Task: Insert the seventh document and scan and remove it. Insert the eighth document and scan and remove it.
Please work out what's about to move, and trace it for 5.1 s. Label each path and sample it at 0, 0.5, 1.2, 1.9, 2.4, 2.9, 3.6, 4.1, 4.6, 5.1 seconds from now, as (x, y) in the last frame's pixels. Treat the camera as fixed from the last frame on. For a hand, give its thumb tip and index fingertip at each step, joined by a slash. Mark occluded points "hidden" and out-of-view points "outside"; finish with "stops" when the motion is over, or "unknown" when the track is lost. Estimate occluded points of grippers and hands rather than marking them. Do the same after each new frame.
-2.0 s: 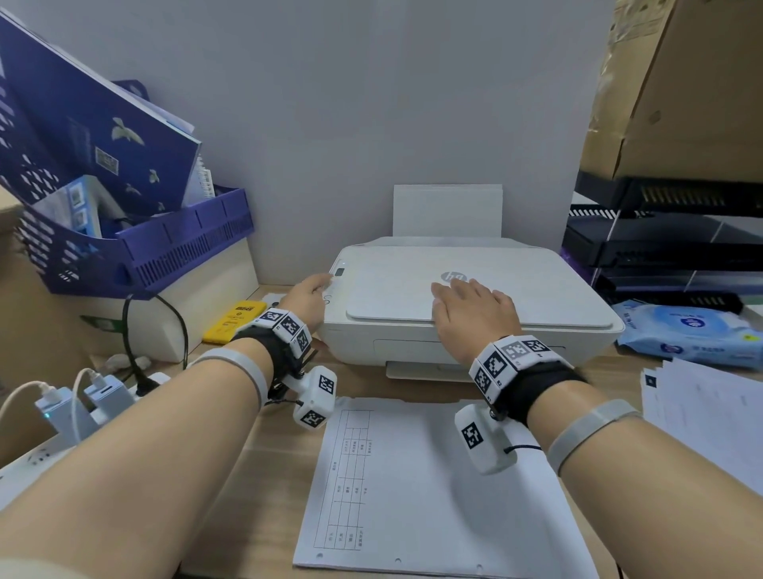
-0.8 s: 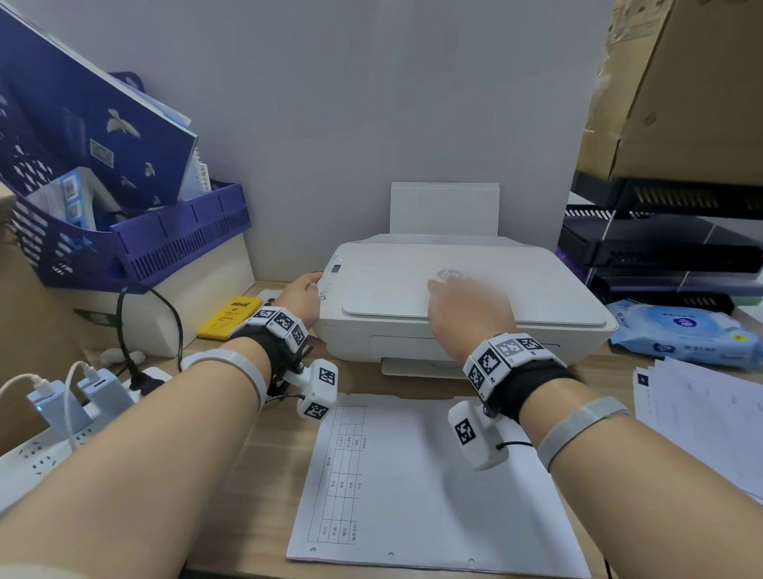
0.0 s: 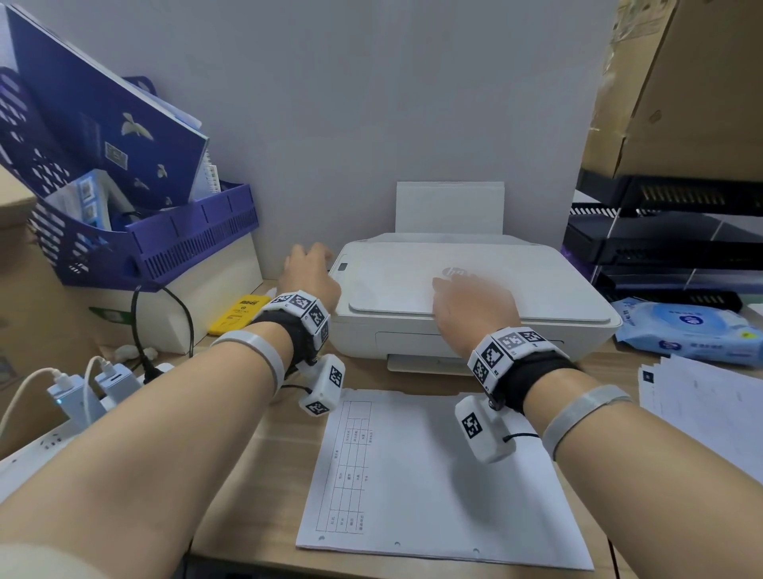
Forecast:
white printer scanner lid: (475, 279) (472, 276) (478, 244) (468, 177) (458, 172) stops
sheet with text and pictures: hidden hidden (431, 280) (444, 268) (473, 258) (641, 270) outside outside stops
sheet with small table: (435, 475) (435, 475) (435, 475) (435, 475) (435, 475) (435, 475) (435, 475) (435, 475) (459, 461) (490, 381)
left hand: (320, 278)/(329, 258) (357, 268)/(365, 265) (354, 209)/(358, 215) (386, 164)/(367, 150) (408, 195)/(394, 183) (535, 233)/(513, 236) outside/(748, 437) (599, 394)/(601, 404) (464, 438)/(469, 422) (447, 321)/(432, 329)
right hand: (444, 294)/(437, 281) (432, 309)/(447, 281) (441, 290)/(451, 297) (516, 252)/(524, 260) (540, 268)/(551, 248) (727, 312)/(751, 292) outside (619, 430)/(614, 438) (523, 431)/(528, 434) (567, 368)/(553, 363)

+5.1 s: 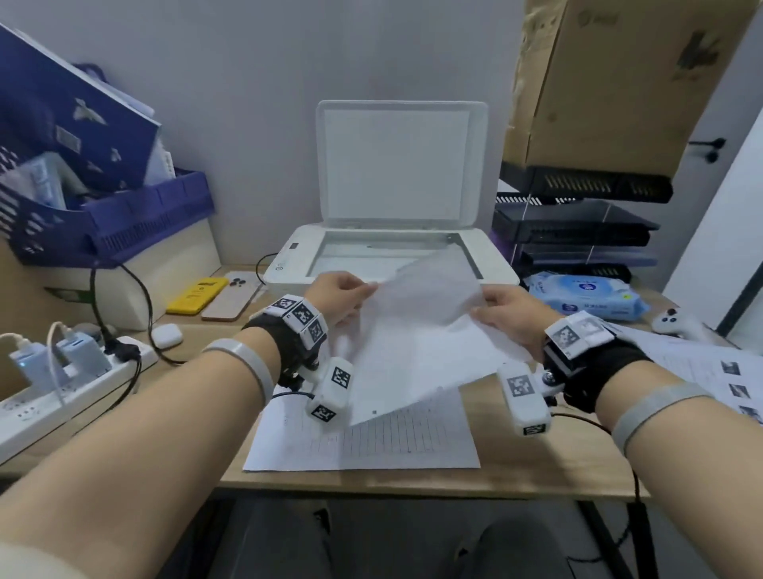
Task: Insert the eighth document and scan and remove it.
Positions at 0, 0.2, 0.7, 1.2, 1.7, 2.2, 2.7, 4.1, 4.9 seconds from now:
white printer scanner lid: (401, 165) (401, 165) (401, 165) (401, 165) (398, 162) (399, 162) (399, 177) (401, 249) (401, 249)
sheet with small table: (417, 334) (424, 268) (399, 243) (395, 254) (387, 255) (384, 254) (367, 256) stops
left hand: (376, 282)/(366, 291) (363, 250)/(336, 229) (328, 235)/(345, 228) (343, 244)/(335, 242) (342, 169)/(317, 154) (337, 170)/(316, 157) (306, 188)/(313, 194) (275, 260)/(293, 248) (276, 259)/(283, 243)
right hand: (470, 316)/(460, 313) (503, 265)/(495, 260) (461, 245)/(465, 235) (445, 268)/(451, 260) (384, 265)/(386, 247) (386, 271)/(384, 251) (363, 198)/(355, 135) (346, 264)/(342, 254) (346, 264)/(343, 252)

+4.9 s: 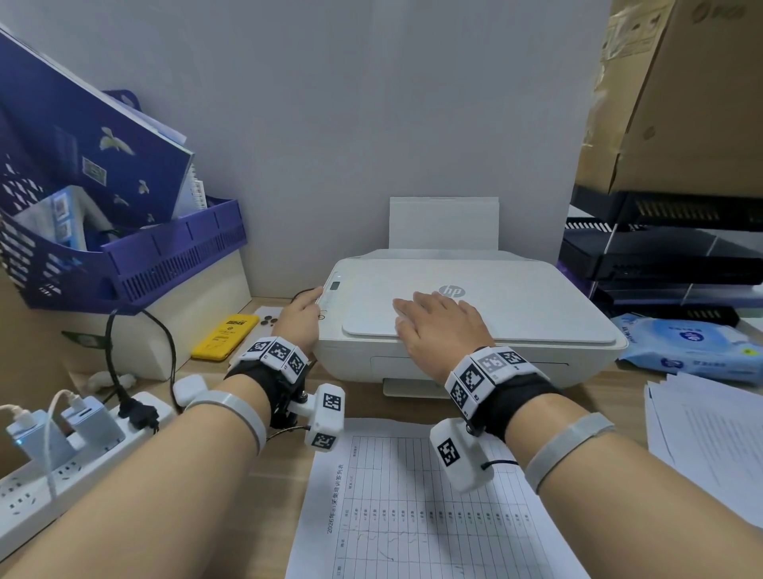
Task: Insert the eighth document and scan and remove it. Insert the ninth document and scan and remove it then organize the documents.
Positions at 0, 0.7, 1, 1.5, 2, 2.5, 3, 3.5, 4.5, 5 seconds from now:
white printer scanner lid: (471, 298) (471, 298) (471, 298) (471, 298) (471, 297) (474, 266) (476, 225) (458, 185) (466, 190) (466, 190)
sheet with small table: (421, 301) (421, 301) (421, 301) (421, 301) (421, 301) (421, 301) (439, 295) (450, 282) outside outside
left hand: (317, 305)/(325, 285) (317, 306)/(324, 285) (316, 307)/(324, 285) (311, 301)/(320, 289) (360, 292)/(351, 299) (355, 244)/(341, 247) (359, 184)/(351, 198) (397, 204)/(372, 185) (696, 315)/(695, 316) outside
right hand: (403, 316)/(397, 299) (404, 317)/(397, 302) (404, 317)/(397, 303) (404, 320)/(400, 301) (426, 328)/(426, 304) (449, 305)/(455, 303) (466, 320)/(463, 290) (478, 315)/(468, 292) outside outside

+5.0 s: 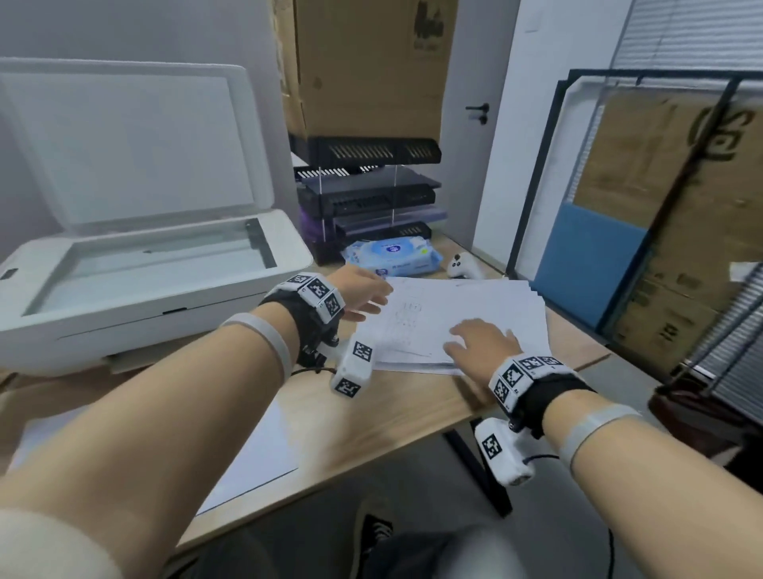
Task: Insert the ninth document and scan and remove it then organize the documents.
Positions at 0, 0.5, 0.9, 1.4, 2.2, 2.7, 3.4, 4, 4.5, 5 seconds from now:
white printer scanner lid: (137, 146) (137, 146) (137, 146) (137, 146) (137, 146) (137, 146) (137, 139) (125, 189) (145, 252) (152, 256)
sheet with small table: (447, 320) (359, 397) stops
sheet with large grid table: (232, 460) (232, 460) (213, 430) (227, 331) (180, 253) (163, 256) (113, 259) (113, 259) hidden hidden
left hand: (390, 288)/(392, 294) (185, 380)/(188, 377) (157, 412)/(167, 391) (128, 354)/(106, 337) (49, 266)/(67, 248) (71, 270)/(52, 267) (36, 163)/(23, 153) outside outside outside
right hand: (450, 343)/(452, 336) (277, 367)/(276, 368) (249, 387)/(264, 378) (286, 279)/(290, 294) (249, 243)/(242, 234) (235, 247)/(228, 244) (142, 192)/(122, 149) (83, 211)/(96, 171) (113, 270)/(107, 272) (100, 284)/(107, 279)

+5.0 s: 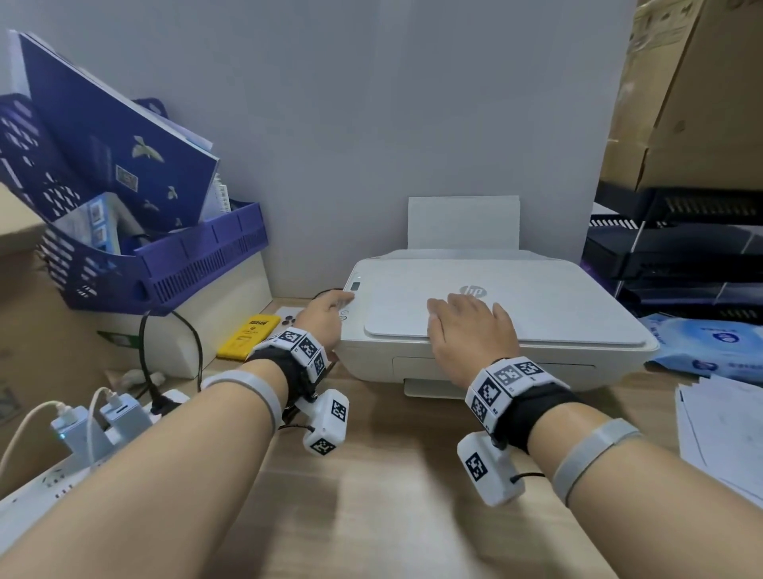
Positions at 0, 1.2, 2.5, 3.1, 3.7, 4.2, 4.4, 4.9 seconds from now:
white printer scanner lid: (495, 298) (495, 298) (495, 298) (495, 298) (495, 298) (496, 300) (503, 278) (499, 217)
left hand: (330, 302)/(354, 294) (333, 300)/(343, 289) (440, 293)/(423, 274) (738, 433)/(738, 414) (559, 332)/(544, 307) (520, 331)/(506, 321) (517, 288)/(502, 284) (437, 213)/(437, 166)
right hand: (438, 316)/(434, 310) (440, 317)/(434, 308) (542, 370)/(535, 339) outside (640, 377)/(612, 347) (599, 362)/(573, 339) (596, 347)/(577, 304) (578, 250)/(571, 208)

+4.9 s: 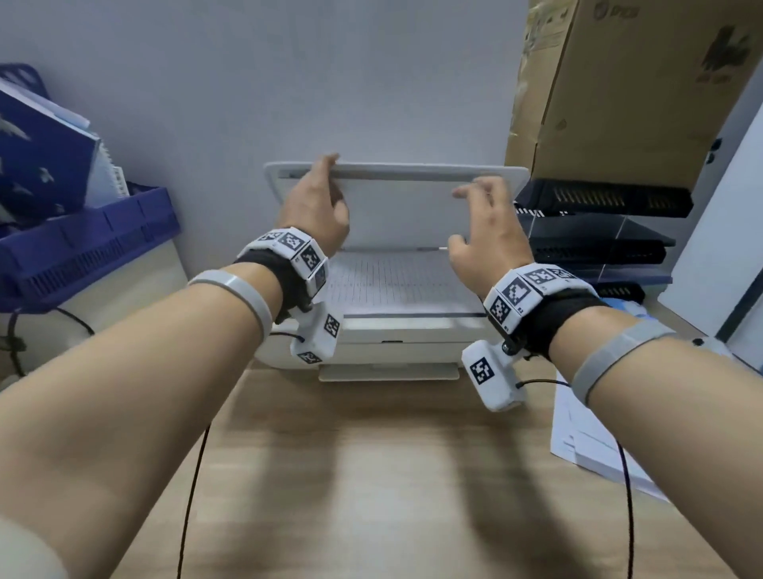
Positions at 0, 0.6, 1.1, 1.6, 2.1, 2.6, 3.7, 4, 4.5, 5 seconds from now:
white printer scanner lid: (397, 205) (387, 176) (385, 177) (385, 177) (385, 177) (385, 177) (390, 177) (393, 181) (389, 255) (370, 277)
sheet with large grid table: (393, 284) (387, 283) (409, 284) (532, 285) (734, 420) (631, 438) stops
left hand: (335, 200)/(334, 154) (344, 212)/(337, 179) (371, 258)/(362, 256) (484, 279)/(470, 274) (668, 419)/(659, 382) (543, 252)/(548, 236) (323, 168)/(296, 163) (290, 110)/(298, 167) (302, 271)/(284, 278) (527, 325)/(520, 319)
right hand: (461, 236)/(457, 197) (419, 289)/(464, 272) (452, 289)/(491, 278) (618, 317)/(599, 307) outside (635, 301)/(649, 280) (433, 226)/(448, 215) (466, 170)/(514, 187) (493, 267)/(490, 290) (668, 395)/(664, 406)

